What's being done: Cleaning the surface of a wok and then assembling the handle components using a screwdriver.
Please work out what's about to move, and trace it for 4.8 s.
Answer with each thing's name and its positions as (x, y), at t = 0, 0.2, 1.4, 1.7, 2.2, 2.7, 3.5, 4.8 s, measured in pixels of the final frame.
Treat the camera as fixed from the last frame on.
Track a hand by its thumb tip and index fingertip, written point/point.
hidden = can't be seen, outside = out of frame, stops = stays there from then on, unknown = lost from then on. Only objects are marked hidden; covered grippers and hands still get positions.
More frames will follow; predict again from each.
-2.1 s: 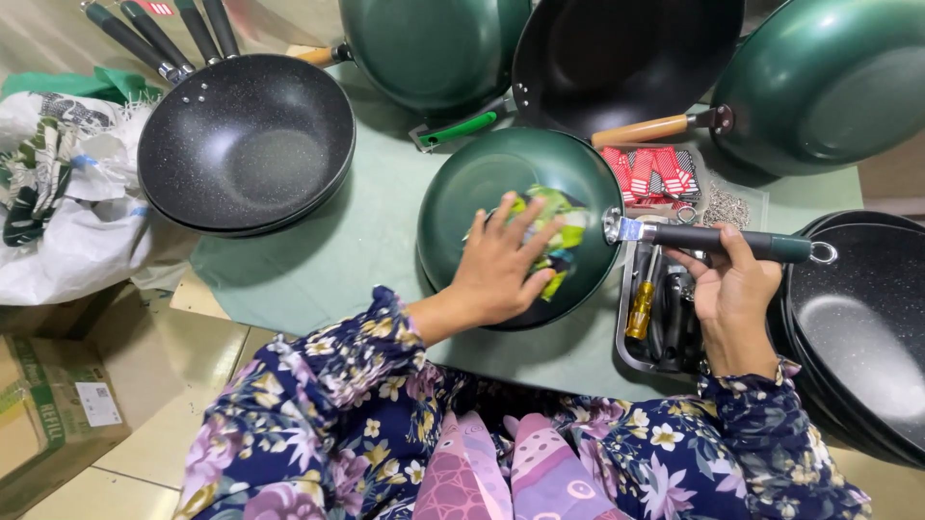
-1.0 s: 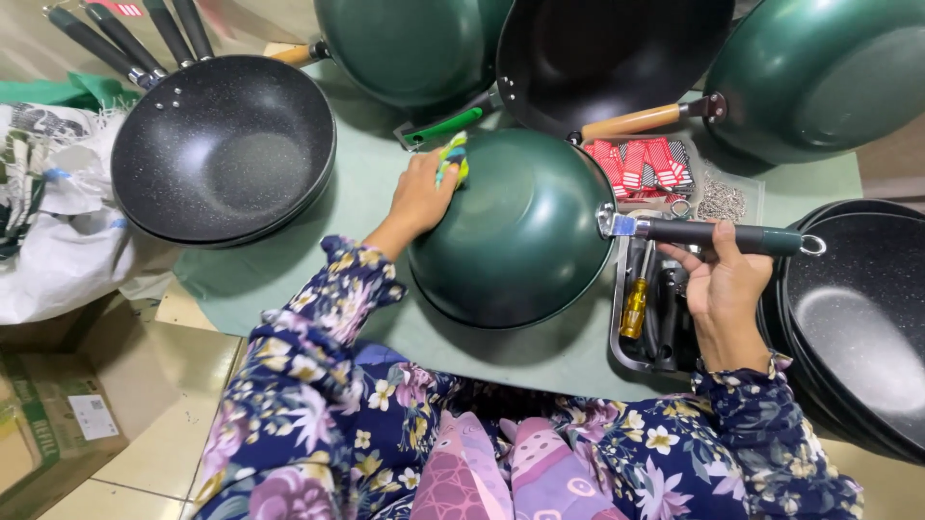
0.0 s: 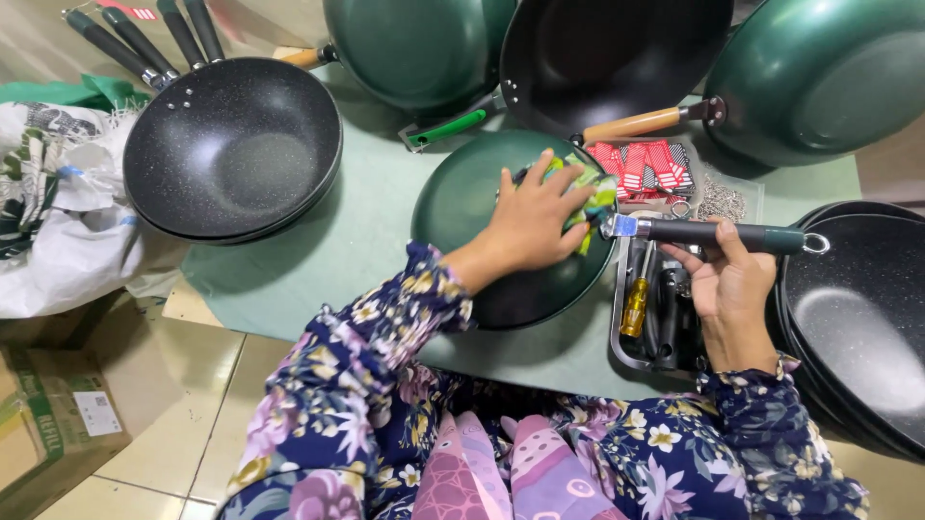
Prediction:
green patterned cloth: (575, 196) (580, 172) (456, 239) (514, 249) (589, 181) (584, 150) (441, 168) (478, 282)
left hand: (583, 228)/(593, 190) (591, 184)/(583, 157) (470, 265)/(459, 221) (525, 295)/(531, 237) (596, 208)/(601, 188) (585, 152)/(575, 160) (435, 173)/(436, 189) (505, 319)/(466, 276)

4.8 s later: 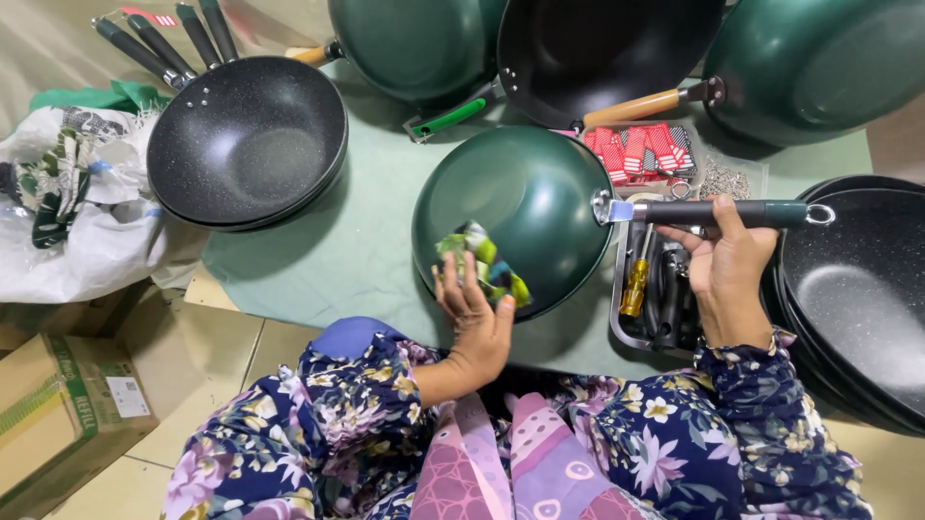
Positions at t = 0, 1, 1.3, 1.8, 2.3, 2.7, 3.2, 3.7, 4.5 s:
green patterned cloth: (480, 263) (559, 170) (588, 182) (575, 258) (585, 175) (588, 162) (556, 269) (553, 186) (436, 198)
left hand: (508, 299)/(468, 256) (617, 202)/(618, 198) (612, 224)/(622, 199) (587, 291)/(632, 284) (598, 212)/(600, 193) (577, 167)/(599, 154) (579, 305)/(594, 295) (562, 223)/(572, 191) (442, 213)/(430, 195)

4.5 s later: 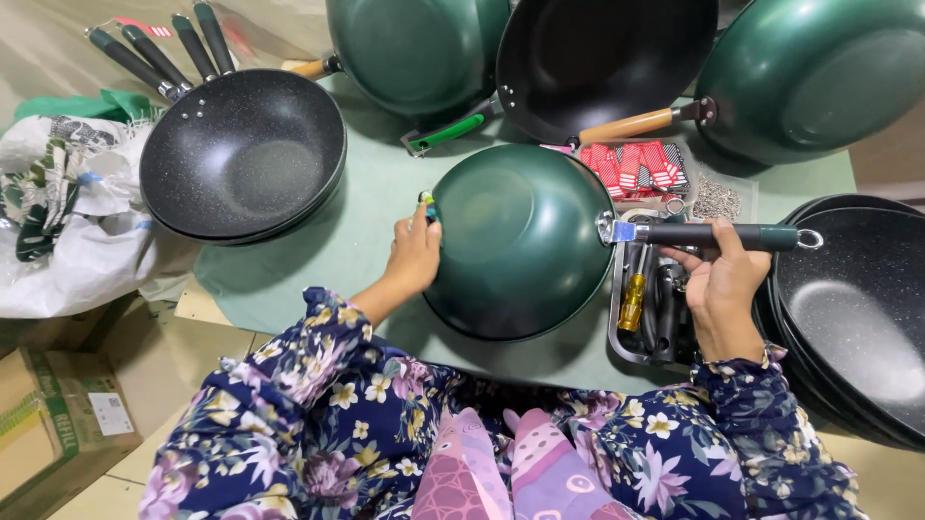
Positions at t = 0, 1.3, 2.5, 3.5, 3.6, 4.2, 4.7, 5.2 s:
green patterned cloth: (428, 208) (536, 158) (486, 257) (511, 156) (494, 155) (453, 168) (418, 221) (487, 242)
left hand: (434, 224)/(421, 205) (536, 155)/(539, 157) (510, 304)/(503, 250) (582, 170)/(578, 168) (568, 163)/(567, 161) (455, 166)/(455, 164) (421, 230)/(411, 214) (512, 286)/(510, 236)
right hand: (716, 219)/(727, 232) (718, 232)/(720, 239) (713, 222)/(725, 235) (700, 236)/(729, 223) (699, 235)/(728, 224) (699, 228)/(726, 218) (702, 225)/(736, 210) (705, 223)/(726, 213)

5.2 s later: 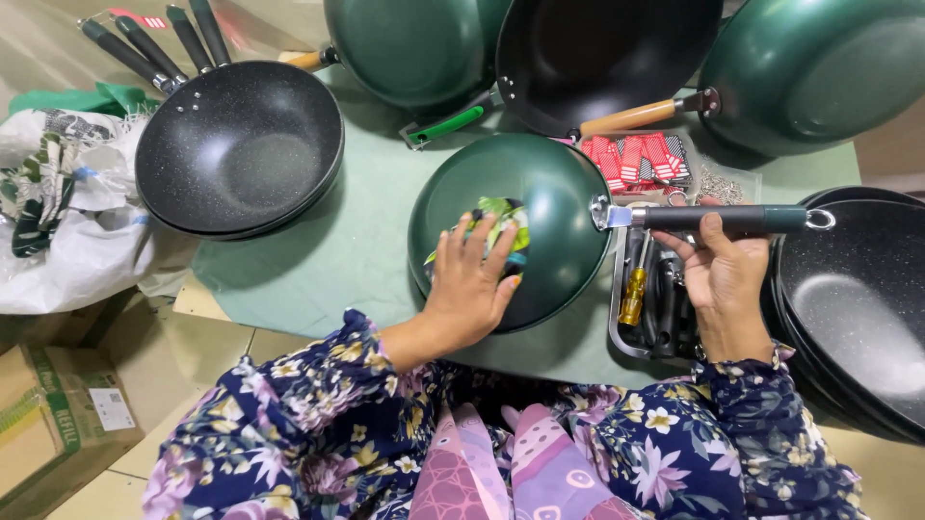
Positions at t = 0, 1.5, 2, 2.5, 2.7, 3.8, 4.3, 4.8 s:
green patterned cloth: (490, 234) (422, 188) (480, 225) (565, 197) (573, 198) (788, 220) (660, 206) (768, 211)
left hand: (515, 279)/(512, 228) (419, 182)/(421, 193) (502, 267)/(491, 219) (611, 227)/(619, 201) (614, 222)/(617, 206) (779, 243)/(813, 221) (650, 229)/(672, 199) (759, 241)/(789, 204)
right hand: (709, 213)/(730, 203) (706, 210)/(736, 199) (703, 209)/(728, 202) (699, 218)/(717, 213) (698, 222)/(712, 219) (832, 244)/(734, 196) (819, 233)/(720, 208) (829, 230)/(735, 192)

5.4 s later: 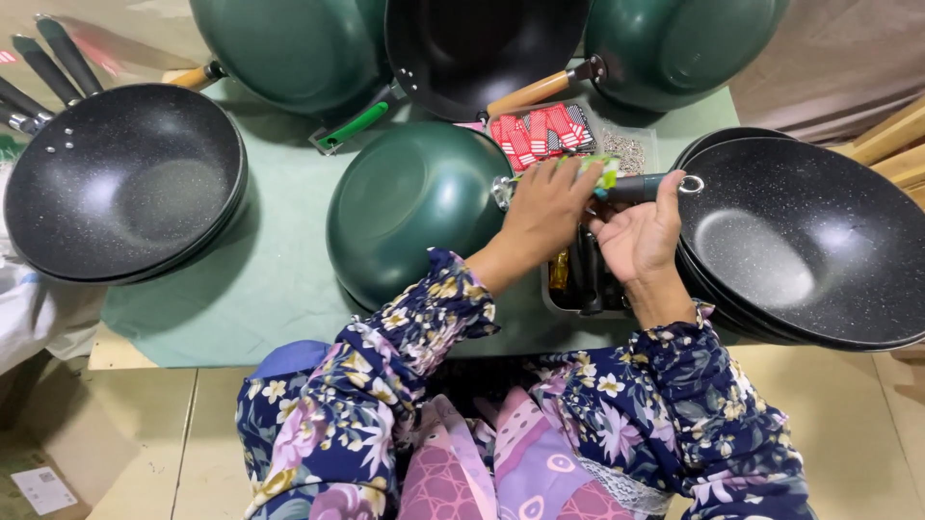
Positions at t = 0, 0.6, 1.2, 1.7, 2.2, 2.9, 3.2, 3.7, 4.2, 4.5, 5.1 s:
green wok with black interior and dark handle: (422, 217) (421, 217) (419, 217) (401, 210) (362, 182) (394, 192) (379, 188) (395, 201) (409, 191) (413, 195) (310, 204)
green patterned cloth: (593, 173) (557, 198) (456, 267) (357, 247) (306, 217) (278, 215) (246, 221) (260, 236) hidden hidden hidden
left hand: (591, 195)/(601, 163) (549, 221)/(575, 200) (467, 296)/(489, 284) (365, 306)/(345, 227) (303, 249)/(285, 193) (297, 244)/(277, 212) (277, 239)/(272, 234) (293, 233)/(297, 238) (285, 245)/(316, 245) (297, 250)/(314, 245) (252, 305)/(208, 303)
right hand: (682, 170)/(619, 172) (625, 183)/(621, 186) (633, 177)/(635, 190) (632, 171)/(627, 181) (589, 136)/(616, 122) (492, 191)/(523, 162) (486, 196)/(502, 170) (502, 183)/(507, 169) (516, 174)/(519, 173) (528, 180)/(537, 170) (446, 165)/(453, 151)

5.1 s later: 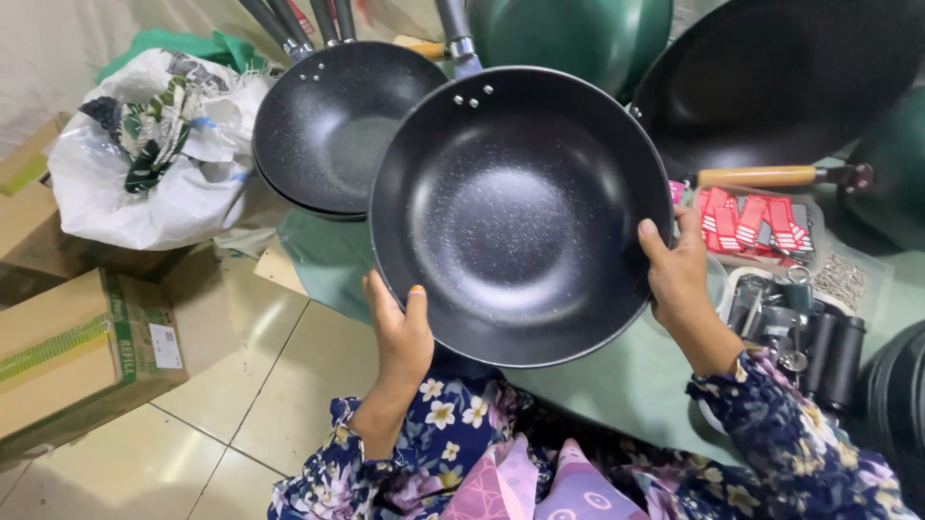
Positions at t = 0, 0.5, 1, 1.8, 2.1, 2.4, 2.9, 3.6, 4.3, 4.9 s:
green wok with black interior and dark handle: (520, 217) (399, 151) (345, 132) (352, 134) (351, 134) (348, 131) stops
left hand: (420, 286)/(377, 265) (317, 237)/(285, 216) (281, 203)/(235, 195) (293, 206)/(253, 193) (301, 202)/(266, 202) (365, 225)/(319, 222) (458, 252)/(426, 222) (781, 360)/(795, 340) (907, 434)/(909, 420) (915, 430)/(909, 424)
right hand: (649, 220)/(660, 208) (517, 153)/(534, 118) (449, 124)/(459, 92) (449, 126)/(462, 98) (450, 130)/(467, 109) (437, 162)/(459, 143) (539, 224)/(521, 223) (849, 348)/(812, 344) (902, 438)/(911, 416) outside

